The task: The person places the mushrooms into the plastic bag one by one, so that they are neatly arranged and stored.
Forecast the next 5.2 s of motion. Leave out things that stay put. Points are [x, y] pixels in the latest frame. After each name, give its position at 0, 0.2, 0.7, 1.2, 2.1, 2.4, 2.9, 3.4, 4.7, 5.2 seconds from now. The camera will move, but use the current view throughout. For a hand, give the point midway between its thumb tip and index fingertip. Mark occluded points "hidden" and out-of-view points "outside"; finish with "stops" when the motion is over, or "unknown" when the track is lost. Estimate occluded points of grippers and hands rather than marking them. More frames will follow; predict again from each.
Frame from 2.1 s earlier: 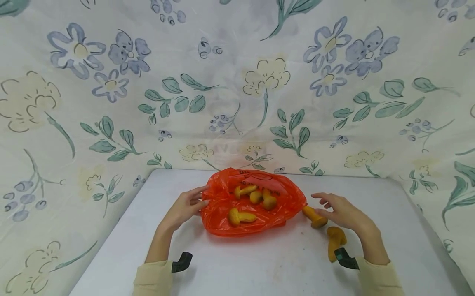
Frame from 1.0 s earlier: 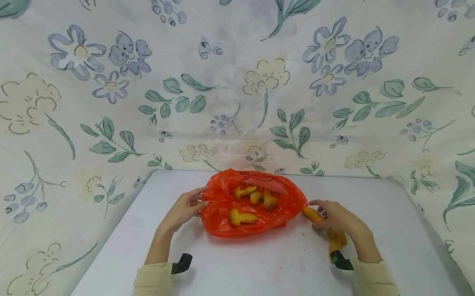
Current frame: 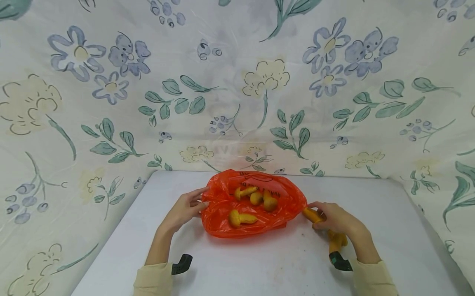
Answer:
yellow mushroom: [313, 216] [313, 217] [315, 215] [320, 212] [324, 209] [325, 205] [323, 200] [322, 198] [298, 189] [282, 189]
right hand: [296, 217] [296, 217] [298, 216] [302, 214] [307, 211] [308, 208] [307, 204] [305, 201] [282, 193] [268, 194]

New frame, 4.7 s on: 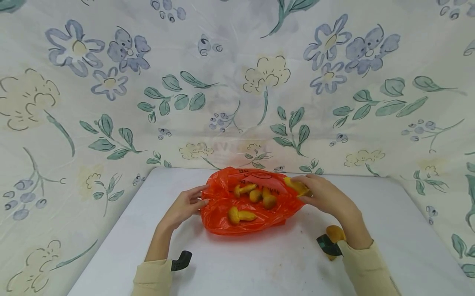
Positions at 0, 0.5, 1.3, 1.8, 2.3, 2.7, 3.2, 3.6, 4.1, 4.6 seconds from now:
yellow mushroom: [298, 187] [282, 186] [260, 194] [251, 197] [246, 202] [245, 206] [246, 205] [250, 206] stops
right hand: [282, 191] [267, 191] [247, 198] [238, 200] [233, 204] [232, 208] [235, 205] [237, 203] [242, 199] [255, 194]

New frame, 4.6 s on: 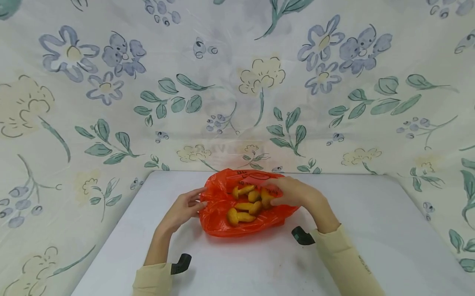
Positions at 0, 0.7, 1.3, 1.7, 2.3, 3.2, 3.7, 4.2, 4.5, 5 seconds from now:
right hand: [253, 195] [270, 194] [289, 198] [299, 205] [310, 215] [314, 224] [315, 228] stops

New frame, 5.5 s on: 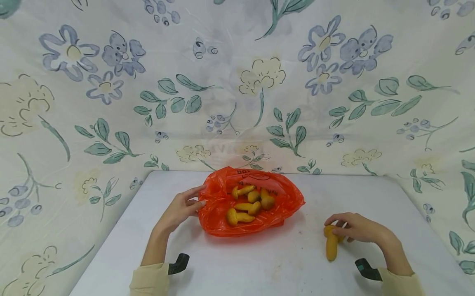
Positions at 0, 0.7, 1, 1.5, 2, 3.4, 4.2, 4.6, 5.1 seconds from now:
yellow mushroom: [332, 243] [332, 238] [333, 232] [331, 219] [328, 206] [284, 191] [268, 200] [268, 205] [267, 206]
right hand: [315, 229] [315, 225] [315, 220] [314, 209] [310, 195] [269, 180] [254, 189] [253, 194] [253, 195]

